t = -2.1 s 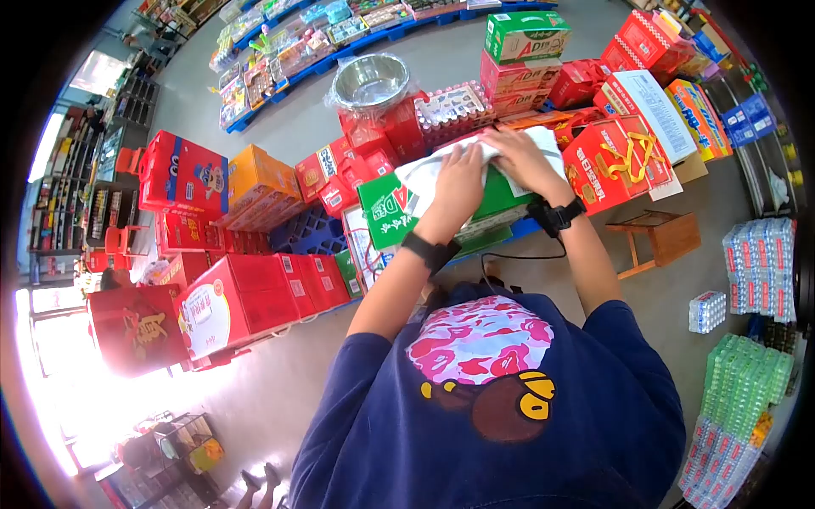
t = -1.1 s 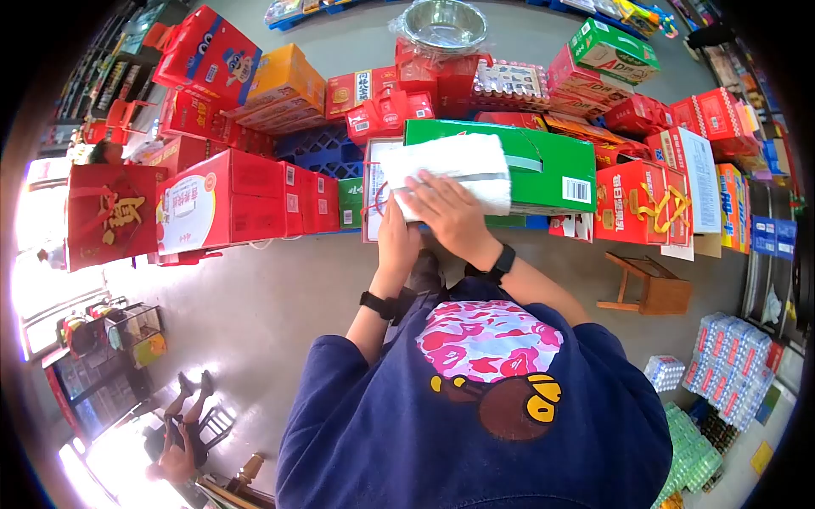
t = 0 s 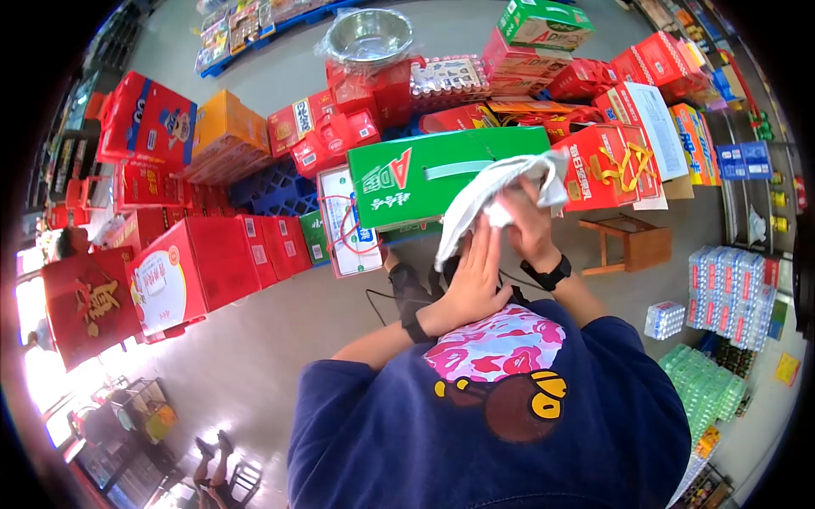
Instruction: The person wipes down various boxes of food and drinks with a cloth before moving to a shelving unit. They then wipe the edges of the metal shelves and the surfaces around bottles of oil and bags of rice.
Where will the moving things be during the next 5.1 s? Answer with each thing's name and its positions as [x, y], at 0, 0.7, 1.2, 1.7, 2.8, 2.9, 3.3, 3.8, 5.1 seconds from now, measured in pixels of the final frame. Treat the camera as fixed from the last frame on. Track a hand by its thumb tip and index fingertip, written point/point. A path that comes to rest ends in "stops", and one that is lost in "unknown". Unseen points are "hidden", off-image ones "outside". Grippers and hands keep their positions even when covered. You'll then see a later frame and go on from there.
white cloth with gray stripe: [499, 188] [522, 176] [516, 210] [509, 190] [344, 260] [329, 266] [335, 241] [326, 191] [203, 321]
left hand: [506, 279]/[491, 223] [548, 203]/[566, 172] [504, 234]/[517, 218] [500, 238]/[495, 226] [361, 287]/[348, 270] [354, 291]/[345, 280] [355, 275]/[349, 265] [336, 222]/[326, 210] [189, 330]/[178, 318]
right hand: [507, 208]/[498, 192] [552, 176]/[542, 163] [529, 216]/[534, 196] [513, 215]/[518, 192] [354, 274]/[334, 252] [352, 271]/[330, 257] [357, 242]/[344, 225] [337, 192]/[331, 173] [215, 287]/[203, 285]

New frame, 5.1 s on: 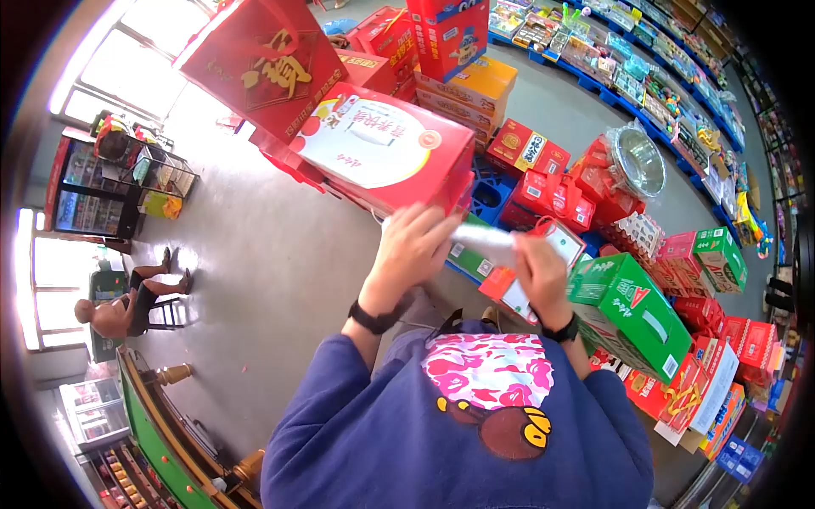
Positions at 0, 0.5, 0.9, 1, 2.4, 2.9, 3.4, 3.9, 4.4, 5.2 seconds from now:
white cloth with gray stripe: [478, 238] [386, 163] [348, 152] [336, 149] [433, 126] [385, 115] [369, 97] [357, 105] [370, 135] [425, 213]
left hand: [446, 224]/[459, 206] [378, 174]/[374, 144] [327, 158]/[329, 135] [316, 153]/[317, 131] [436, 133]/[449, 108] [372, 109]/[382, 87] [359, 87]/[362, 82] [343, 108]/[345, 87] [346, 164]/[350, 154] [391, 239]/[401, 235]
right hand: [523, 234]/[523, 222] [393, 192]/[409, 156] [337, 172]/[347, 141] [327, 166]/[336, 136] [445, 141]/[464, 115] [381, 123]/[408, 98] [366, 100]/[381, 93] [381, 115]/[388, 91] [381, 145]/[386, 129] [423, 223]/[449, 202]

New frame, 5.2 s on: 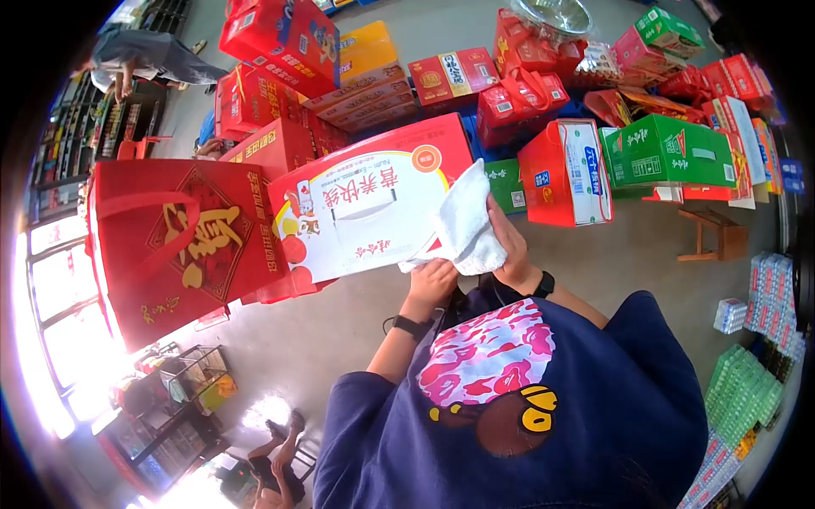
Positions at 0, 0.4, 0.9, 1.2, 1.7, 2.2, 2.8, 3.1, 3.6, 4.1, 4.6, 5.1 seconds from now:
white cloth with gray stripe: [465, 227] [489, 218] [457, 194] [412, 214] [388, 243] [268, 305] [142, 353] [198, 291] [278, 280] [304, 267] [421, 253] [430, 259]
left hand: [451, 269]/[457, 259] [459, 256]/[473, 244] [482, 264]/[491, 247] [475, 268]/[474, 246] [421, 294]/[417, 275] [323, 326]/[295, 313] [157, 357]/[144, 365] [208, 312]/[196, 314] [276, 306]/[274, 293] [314, 296]/[315, 279] [410, 276]/[424, 266] [431, 266]/[438, 245]
right hand: [480, 243]/[487, 205] [485, 229]/[480, 214] [469, 214]/[455, 196] [431, 211]/[400, 202] [396, 238]/[373, 221] [271, 304]/[255, 291] [162, 343]/[138, 354] [217, 282]/[204, 266] [287, 280]/[278, 270] [356, 283]/[350, 275] [449, 265]/[451, 249] [462, 254]/[461, 243]

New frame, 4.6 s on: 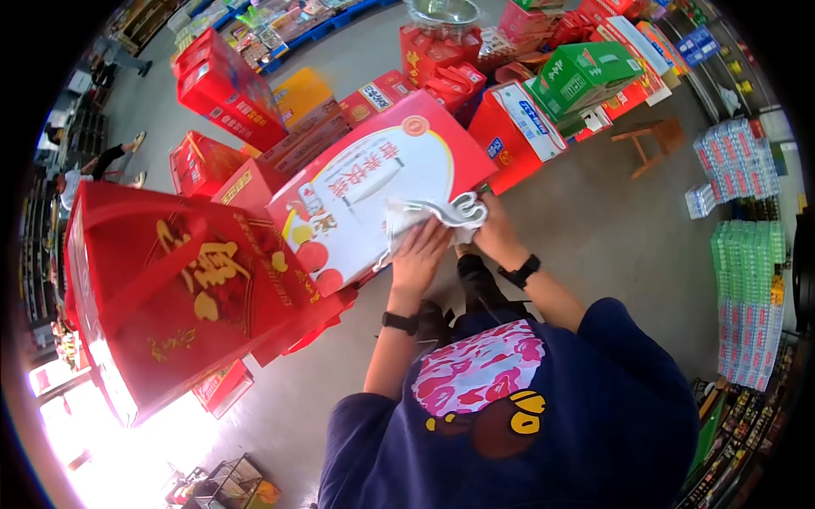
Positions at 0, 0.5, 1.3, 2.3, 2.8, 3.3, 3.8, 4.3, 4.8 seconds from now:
white cloth with gray stripe: [433, 219] [437, 236] [546, 185] [612, 86] [590, 113] [649, 118] [690, 118] [729, 133] [737, 152]
left hand: [431, 246]/[440, 230] [439, 246]/[437, 224] [536, 175]/[536, 162] [606, 94]/[595, 94] [582, 118]/[589, 134] [647, 116]/[643, 122] [681, 108]/[674, 109] [724, 124]/[724, 139] [739, 154]/[735, 154]
right hand: [462, 219]/[459, 201] [463, 220]/[458, 210] [565, 210]/[555, 199] [619, 93]/[628, 81] [604, 111]/[605, 107] [656, 118]/[653, 119] [702, 121]/[697, 121] [735, 134]/[733, 132] [753, 177]/[752, 175]

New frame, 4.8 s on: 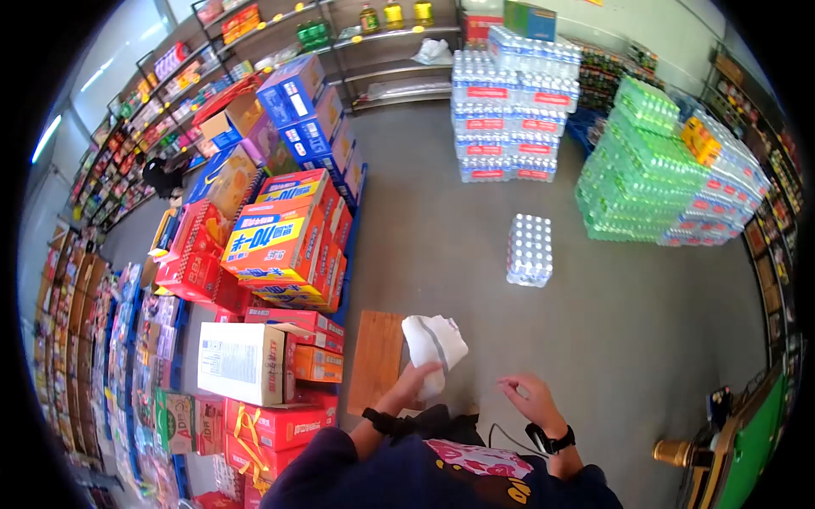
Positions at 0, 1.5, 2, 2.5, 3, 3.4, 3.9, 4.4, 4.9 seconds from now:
white cloth with gray stripe: [433, 347] [352, 89] [312, 74] [321, 70] [318, 83] [329, 64] [348, 41] [322, 33] [326, 45]
left hand: [435, 358]/[437, 348] [351, 92]/[334, 89] [327, 85]/[320, 77] [330, 80]/[323, 75] [338, 88]/[328, 88] [328, 63]/[328, 60] [338, 43]/[338, 40] [328, 34]/[326, 32] [325, 46]/[325, 43]
right hand: [501, 385]/[498, 375] [360, 84]/[359, 89] [320, 72]/[315, 69] [326, 61]/[322, 60] [326, 75]/[323, 76] [342, 61]/[340, 62] [352, 38]/[353, 39] [324, 30]/[328, 27] [329, 43]/[333, 41]

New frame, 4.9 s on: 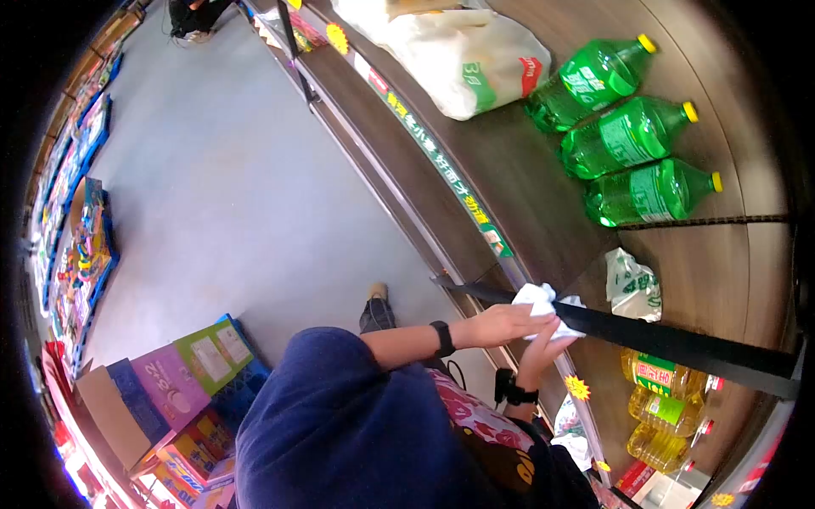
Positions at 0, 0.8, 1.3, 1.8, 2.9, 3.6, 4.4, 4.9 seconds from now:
white cloth with gray stripe: [545, 310] [628, 398] hidden [744, 462] [720, 485] [706, 488] [747, 461] outside
left hand: [520, 338]/[546, 326] [597, 364]/[628, 358] unknown
right hand: [556, 322]/[576, 317] [595, 392]/[644, 379] unknown

